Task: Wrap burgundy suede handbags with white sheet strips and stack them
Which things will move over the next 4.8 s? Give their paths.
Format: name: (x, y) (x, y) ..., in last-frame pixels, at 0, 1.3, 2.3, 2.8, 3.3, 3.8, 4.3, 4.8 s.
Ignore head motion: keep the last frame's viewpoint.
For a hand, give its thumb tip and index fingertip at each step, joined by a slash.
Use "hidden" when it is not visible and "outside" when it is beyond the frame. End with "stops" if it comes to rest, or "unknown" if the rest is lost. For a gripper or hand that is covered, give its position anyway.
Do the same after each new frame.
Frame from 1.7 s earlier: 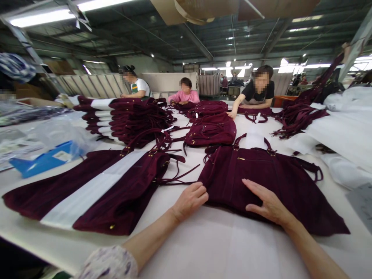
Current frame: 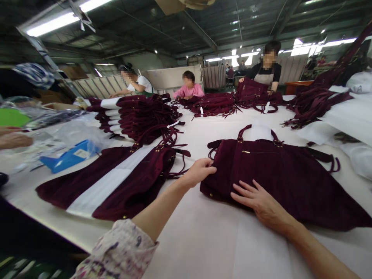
burgundy suede handbag: (273, 180) (262, 170) (246, 164) (246, 166) (262, 174) stops
white sheet strip: (260, 248) (260, 248) (260, 248) (260, 248) (242, 120) (245, 110) (255, 159) (259, 174)
left hand: (215, 171)/(209, 172) (231, 160)/(232, 153) (262, 189)/(281, 184) (270, 204)/(286, 196) (270, 206)/(284, 203) (273, 200)/(278, 196) (263, 201)/(268, 192) (258, 197)/(255, 197)
right hand: (256, 203)/(230, 195) (246, 198)/(228, 193) (327, 197)/(335, 191) (333, 196)/(331, 186) (252, 126)/(254, 127) (256, 124)/(257, 124) (275, 184)/(263, 177) (282, 201)/(266, 185)

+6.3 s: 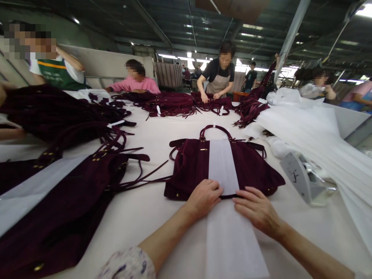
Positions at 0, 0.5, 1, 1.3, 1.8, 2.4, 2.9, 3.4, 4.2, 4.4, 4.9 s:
white sheet strip: (224, 177) (223, 176) (223, 174) (223, 173) (222, 172) (222, 159) (222, 159) (222, 160) (219, 163) stops
left hand: (222, 200)/(223, 193) (214, 197)/(216, 196) (210, 190)/(210, 195) (212, 187)/(210, 192) (212, 188)/(209, 185) (230, 175)/(229, 173) (230, 176)/(231, 167) (231, 177)/(232, 169) (234, 181)/(233, 171) (234, 181)/(233, 172) (232, 183)/(228, 179)
right hand: (241, 211)/(235, 211) (237, 197)/(234, 191) (239, 196)/(240, 202) (238, 191)/(239, 175) (235, 191)/(232, 190) (235, 179)/(237, 182) (270, 181)/(267, 182) (286, 165)/(281, 167) (227, 164)/(229, 163) (227, 165)/(229, 165) (228, 166)/(228, 166)

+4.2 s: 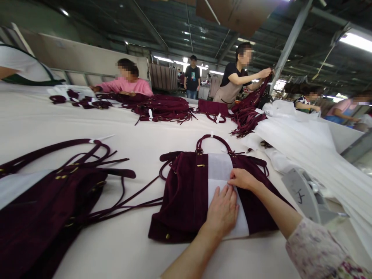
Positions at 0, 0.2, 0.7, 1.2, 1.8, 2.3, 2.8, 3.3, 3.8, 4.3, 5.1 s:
white sheet strip: (221, 181) (221, 181) (221, 184) (224, 176) (224, 174) (224, 178) stops
piece of clear tape: hidden hidden hidden hidden hidden (343, 241) (232, 179) (231, 178) (232, 174) (231, 179) (230, 179)
left hand: (240, 204)/(237, 191) (240, 205)/(237, 192) (237, 207)/(232, 201) (234, 199)/(233, 191) (235, 198)/(233, 190) (237, 200)/(235, 195) (238, 205)/(236, 198) stops
right hand: (229, 181)/(231, 179) (229, 183)/(232, 182) (230, 183)/(230, 183) (319, 170)/(316, 176) (331, 189)/(340, 195) (342, 236)/(355, 247) (231, 177)/(234, 179) (230, 175)/(231, 178) (233, 169)/(233, 170) (231, 175)/(233, 176) (232, 170)/(235, 166)

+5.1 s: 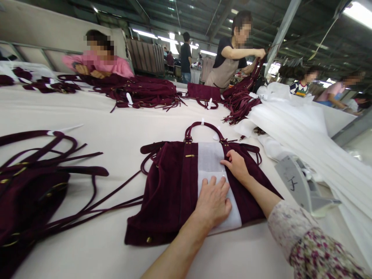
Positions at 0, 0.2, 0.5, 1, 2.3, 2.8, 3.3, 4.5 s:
white sheet strip: (212, 172) (213, 173) (212, 172) (213, 167) (213, 177) (215, 184) (215, 183) (212, 183)
piece of clear tape: hidden hidden hidden hidden (240, 190) (201, 175) (200, 175) (200, 170)
left hand: (230, 200)/(228, 190) (231, 200)/(229, 190) (230, 199)/(228, 190) (227, 192)/(227, 188) (227, 203)/(218, 191) (229, 207)/(217, 192) stops
right hand: (223, 161)/(227, 157) (222, 173)/(224, 153) (221, 164)/(225, 153) (311, 159)/(308, 163) (248, 187)/(243, 186) (204, 169)/(201, 169) (200, 168)/(200, 171) (200, 168)/(202, 161)

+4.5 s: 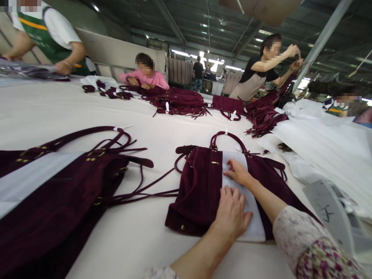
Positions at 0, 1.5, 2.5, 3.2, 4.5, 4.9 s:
burgundy suede handbag: (235, 194) (255, 174) (248, 170) (245, 173) (254, 176) (248, 179)
white sheet strip: (237, 188) (248, 171) stops
left hand: (254, 214)/(243, 199) (288, 171)/(294, 175) (287, 163)/(288, 167) (282, 172)/(290, 174) (296, 178)/(286, 166) (302, 188)/(289, 178)
right hand: (225, 172)/(227, 165) (294, 183)/(288, 183) (276, 177)/(270, 167) (286, 175)/(287, 171) (315, 216)/(303, 208) (306, 214)/(294, 209)

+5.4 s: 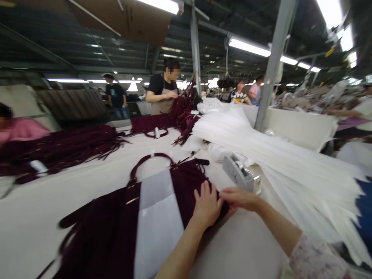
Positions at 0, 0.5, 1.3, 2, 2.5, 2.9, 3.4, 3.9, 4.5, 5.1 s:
burgundy suede handbag: (156, 221) (168, 180) (146, 258) (146, 258) (146, 258) (144, 251) (156, 242) (153, 246) (150, 257) (150, 253)
left hand: (219, 199)/(211, 185) (203, 195)/(207, 185) (193, 252)/(183, 221) outside/(155, 275) outside outside (99, 267)/(113, 248) outside outside outside
right hand: (195, 204)/(196, 202) (207, 198)/(211, 193) (204, 213)/(201, 194) (112, 252)/(107, 247) outside outside outside outside outside outside

